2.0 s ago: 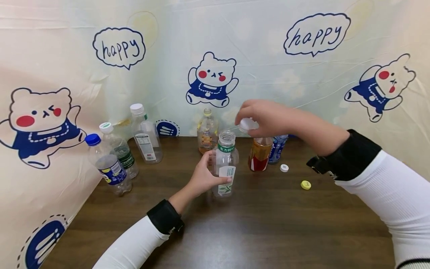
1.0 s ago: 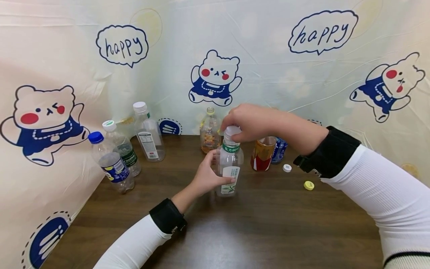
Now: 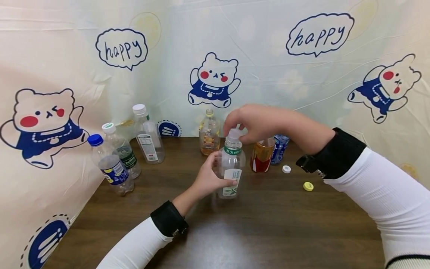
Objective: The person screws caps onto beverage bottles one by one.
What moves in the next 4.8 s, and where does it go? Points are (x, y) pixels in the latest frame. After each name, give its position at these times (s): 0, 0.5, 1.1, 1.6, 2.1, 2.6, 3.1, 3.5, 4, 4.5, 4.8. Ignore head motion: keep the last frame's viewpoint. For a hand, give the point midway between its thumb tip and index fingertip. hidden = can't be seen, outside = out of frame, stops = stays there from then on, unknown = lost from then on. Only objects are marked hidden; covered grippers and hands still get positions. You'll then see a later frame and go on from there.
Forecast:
clear bottle with green and white label: (231, 170) (231, 170) (230, 171) (232, 172) (233, 174) (232, 173) (227, 171) (224, 169) (222, 169) (213, 167) (190, 160)
wide white bottle cap: (235, 134) (234, 134) (233, 137) (235, 138) (237, 138) (238, 139) (229, 137) (226, 136) (222, 136) (209, 134) (180, 128)
left hand: (229, 167) (229, 167) (229, 168) (230, 169) (232, 170) (230, 170) (225, 168) (222, 167) (221, 167) (210, 165) (187, 159)
right hand: (230, 139) (225, 137) (231, 141) (229, 140) (231, 140) (233, 140) (244, 142) (243, 156) (247, 169) (249, 172) (250, 173)

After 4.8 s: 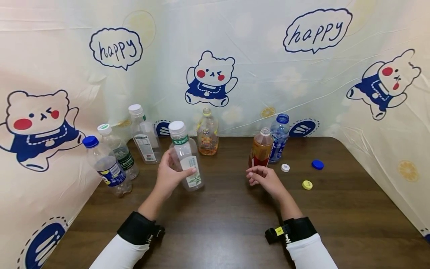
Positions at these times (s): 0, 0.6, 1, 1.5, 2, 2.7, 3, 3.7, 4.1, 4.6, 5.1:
clear bottle with green and white label: (187, 160) (156, 152) (148, 151) stops
wide white bottle cap: (177, 128) (144, 121) (134, 122) stops
round bottle with yellow label: (208, 134) (208, 134) (208, 134) (208, 134) (208, 134) (208, 134) (206, 132) (208, 131) (209, 134) (207, 143) (208, 158)
left hand: (184, 159) (151, 150) (143, 149) (142, 149) (140, 158) (199, 147) (201, 129) (207, 122) (209, 124) (209, 132) (214, 146)

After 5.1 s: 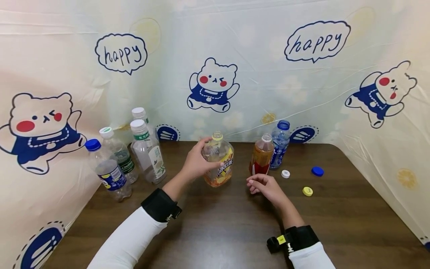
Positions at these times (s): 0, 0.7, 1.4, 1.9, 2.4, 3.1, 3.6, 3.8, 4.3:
round bottle with yellow label: (218, 162) (223, 175) (225, 176) (224, 177) (224, 177) (226, 178) (227, 179) stops
yellow bottle cap: (307, 191) (307, 191) (307, 191) (307, 191) (305, 190) (260, 165) (235, 146) (231, 148) (231, 152)
left hand: (216, 150) (223, 165) (224, 166) (224, 167) (223, 167) (226, 168) (227, 169) stops
right hand: (249, 182) (264, 182) (304, 178) (306, 191) (303, 194) (256, 170) (230, 152) (227, 153) (227, 157)

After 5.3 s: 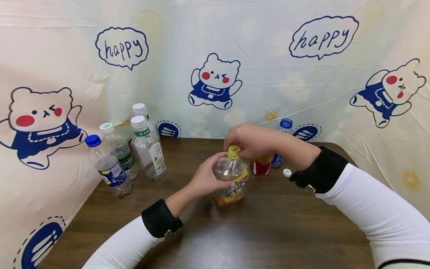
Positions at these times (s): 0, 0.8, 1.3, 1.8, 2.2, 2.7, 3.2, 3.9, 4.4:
yellow bottle cap: (234, 151) (235, 156) (234, 154) (236, 153) (235, 155) (233, 155) (234, 153) (227, 151) (224, 151)
left hand: (231, 168) (232, 171) (232, 171) (233, 173) (233, 171) (234, 173) (234, 171) (226, 169) (222, 169)
right hand: (230, 154) (229, 153) (233, 156) (231, 157) (230, 157) (231, 159) (231, 157) (247, 147) (249, 164)

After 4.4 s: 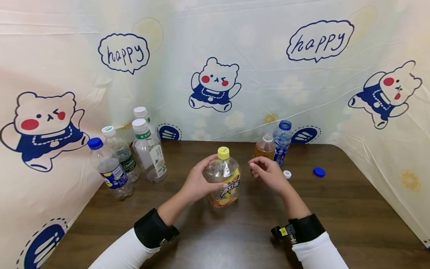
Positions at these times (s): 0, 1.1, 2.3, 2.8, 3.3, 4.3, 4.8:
round bottle with yellow label: (222, 181) (192, 148) (176, 140) stops
yellow bottle cap: (223, 152) (189, 121) (172, 118) stops
left hand: (221, 170) (188, 135) (174, 129) (175, 130) (215, 141) (268, 145) (268, 147)
right hand: (249, 165) (251, 181) (250, 183) (251, 183) (258, 181) (268, 182) (267, 182)

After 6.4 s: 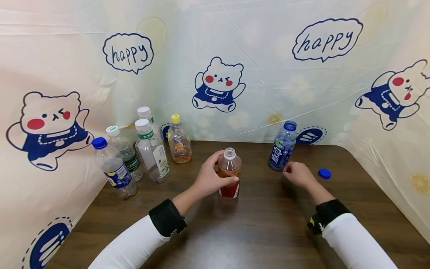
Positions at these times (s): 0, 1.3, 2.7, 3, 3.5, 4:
bottle with red and gold label: (229, 174) (231, 176) (235, 177) (235, 177) (237, 180) (237, 181)
small white bottle cap: hidden (285, 174) (237, 152) stops
left hand: (232, 165) (233, 166) (239, 166) stops
right hand: (284, 174) (282, 176) (233, 156) stops

